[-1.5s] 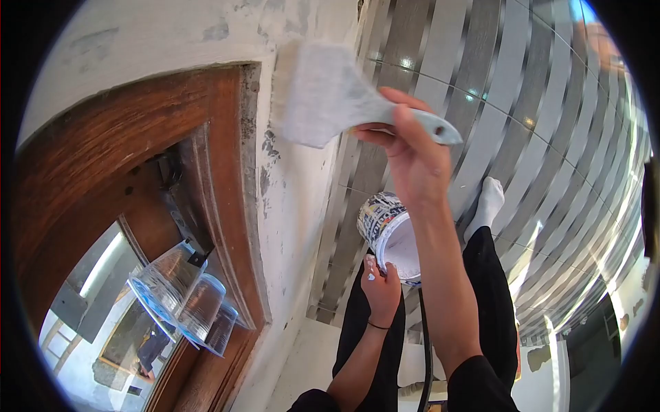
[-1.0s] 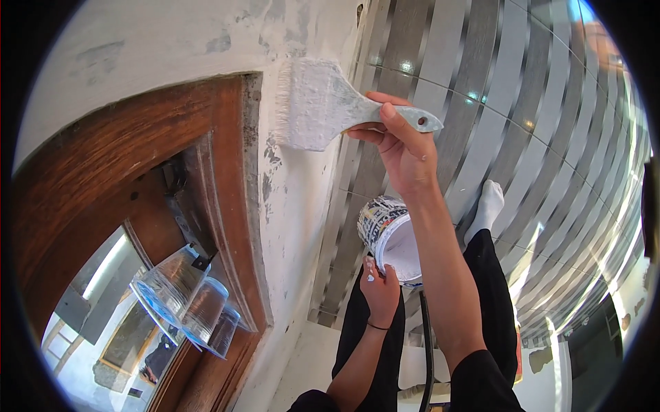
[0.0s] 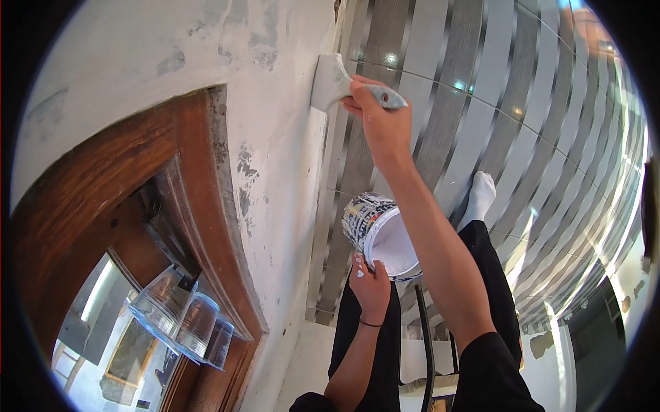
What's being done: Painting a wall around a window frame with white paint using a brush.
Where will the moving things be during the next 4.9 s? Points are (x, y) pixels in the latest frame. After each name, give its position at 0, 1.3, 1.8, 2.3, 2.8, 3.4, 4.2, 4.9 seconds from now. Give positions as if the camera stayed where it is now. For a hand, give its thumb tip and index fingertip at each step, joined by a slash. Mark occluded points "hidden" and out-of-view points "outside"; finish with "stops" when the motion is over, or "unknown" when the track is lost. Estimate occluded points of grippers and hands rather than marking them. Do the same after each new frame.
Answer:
wide paintbrush with pale blue handle: (343, 85) (368, 65) (368, 99) (346, 71) (349, 62) (344, 86) (339, 113) (348, 67)
small white paint bucket with printed label: (381, 235) (390, 227) (390, 225) (384, 221) stops
left hand: (374, 261)/(362, 256) (374, 253)/(369, 253) (371, 250)/(367, 250) (373, 251)/(363, 245) (375, 250)/(359, 242) (375, 247)/(364, 243) (378, 246)/(361, 234) (382, 252)/(365, 243)
right hand: (356, 85)/(351, 82) (387, 63)/(376, 53) (387, 112)/(382, 95) (359, 85)/(355, 71) (353, 74)/(352, 62) (352, 92)/(350, 84) (363, 115)/(347, 105) (375, 70)/(361, 61)

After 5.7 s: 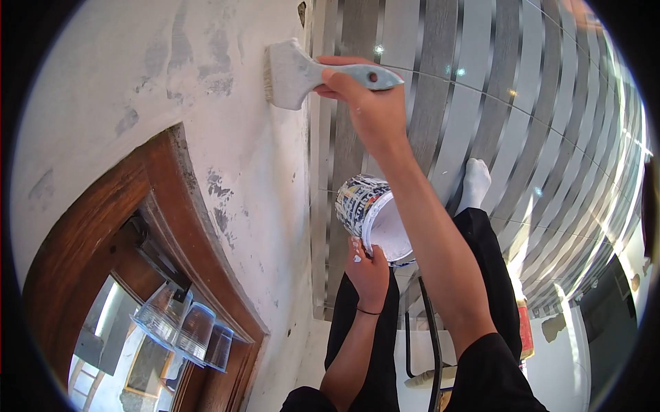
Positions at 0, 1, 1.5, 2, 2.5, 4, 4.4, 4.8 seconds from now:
wide paintbrush with pale blue handle: (312, 75) (265, 150) (279, 162) (305, 199) (347, 159) (412, 245) (410, 248) (442, 240)
small white paint bucket with printed label: (375, 218) (415, 220) (362, 226) (419, 227) (382, 226) (425, 233) (421, 240) (376, 230)
left hand: (372, 247)/(363, 242) (376, 250)/(366, 242) (377, 246)/(366, 237) (384, 249)/(374, 242) (373, 248)/(355, 237) (390, 271)/(382, 270) (387, 277)/(378, 280) (350, 267)/(342, 268)
right hand: (329, 76)/(322, 67) (288, 161)/(274, 143) (312, 186)/(287, 168) (337, 215)/(328, 199) (368, 165)/(360, 152) (417, 244)/(407, 233) (404, 260)/(394, 249) (469, 249)/(451, 228)

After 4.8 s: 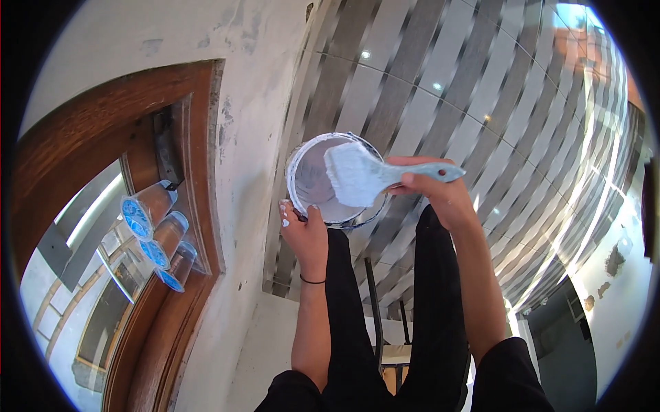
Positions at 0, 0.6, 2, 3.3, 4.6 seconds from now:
wide paintbrush with pale blue handle: (382, 174) (380, 156) (320, 41) (339, 45) (318, 47)
small white paint bucket with printed label: (333, 179) (328, 181) (346, 192) (344, 190) (340, 187)
left hand: (308, 207)/(302, 207) (309, 202)/(298, 202) (330, 216)/(325, 215) (330, 214)/(323, 211) (331, 211)/(319, 208)
right hand: (401, 181)/(390, 168) (407, 151)/(392, 145) (328, 39)/(326, 37) (355, 42)/(349, 38) (321, 49)/(321, 44)

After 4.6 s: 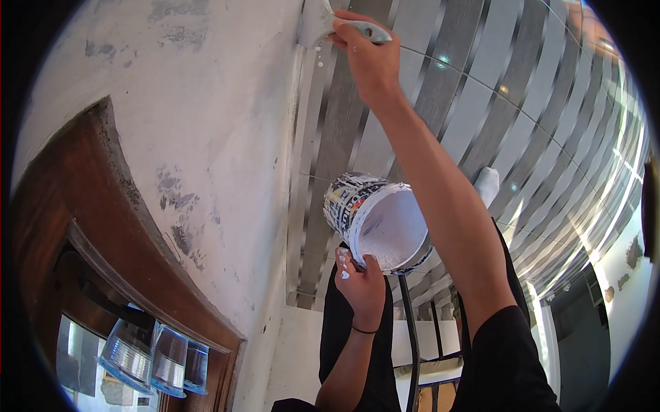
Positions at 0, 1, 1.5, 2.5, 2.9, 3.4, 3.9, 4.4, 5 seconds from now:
wide paintbrush with pale blue handle: (330, 23) (314, 61) (346, 97) (364, 46) (337, 15) (309, 91) (334, 22) (326, 97) (283, 135)
small white paint bucket with printed label: (376, 221) (369, 227) (371, 226) (378, 222) (374, 223) (372, 222) (377, 222) (377, 223) (390, 224)
right hand: (335, 25)/(333, 17) (318, 72)/(314, 61) (356, 111)/(350, 91) (382, 51)/(371, 41) (349, 19)/(342, 11) (328, 95)/(317, 84) (350, 26)/(341, 15) (343, 102)/(329, 94) (301, 158)/(289, 140)

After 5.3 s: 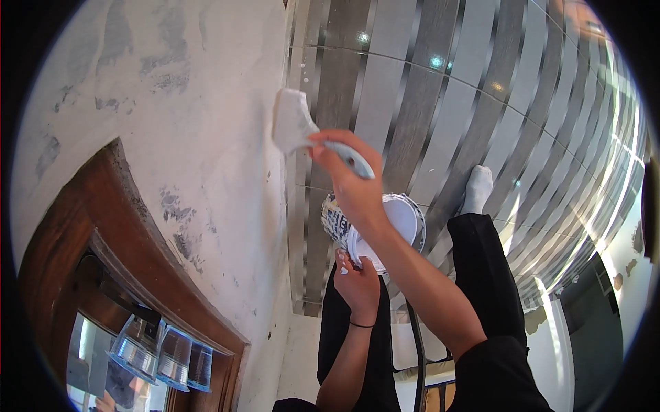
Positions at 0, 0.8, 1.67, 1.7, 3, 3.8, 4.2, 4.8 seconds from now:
wide paintbrush with pale blue handle: (308, 132) (285, 231) (274, 203) (288, 174) hidden hidden hidden hidden
small white paint bucket with printed label: (371, 231) (380, 227) (366, 232) (360, 234) outside hidden hidden hidden
left hand: (360, 258)/(346, 250) (361, 257)/(343, 253) (357, 261)/(343, 254) (355, 260)/(340, 253) outside unknown
right hand: (319, 154)/(310, 145) (311, 254)/(297, 244) (312, 212)/(301, 197) (318, 200)/(307, 185) unknown

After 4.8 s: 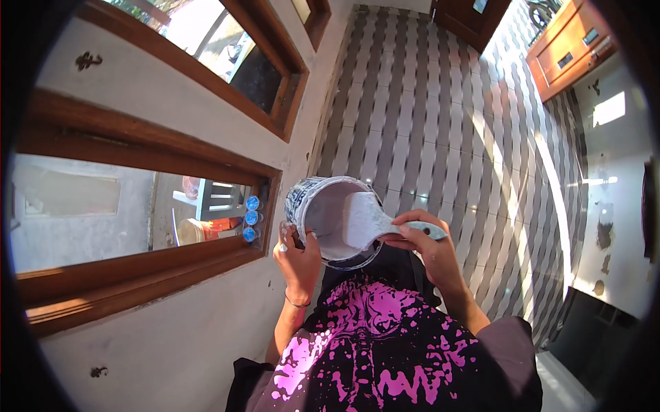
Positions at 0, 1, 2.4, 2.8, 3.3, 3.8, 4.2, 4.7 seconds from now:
wide paintbrush with pale blue handle: (382, 224) (359, 206) (358, 208) (350, 250) (338, 231) (322, 205) (292, 200) (297, 200)
small white paint bucket with printed label: (332, 217) (348, 210) (318, 211) (321, 226) (313, 241) (314, 245) (324, 255) (316, 253)
left hand: (306, 231)/(299, 233) (329, 230)/(319, 223) (298, 221)/(292, 221) (305, 233)/(300, 227) (299, 250)/(295, 245) (302, 253)/(299, 252) (310, 264)/(308, 265) (306, 260)/(303, 261)
right hand: (404, 227)/(396, 223) (350, 200)/(348, 197) (396, 195)/(372, 201) (375, 257)/(360, 252) (352, 233)/(347, 229) (328, 204)/(327, 205) (293, 203)/(294, 200) (299, 200)/(299, 199)

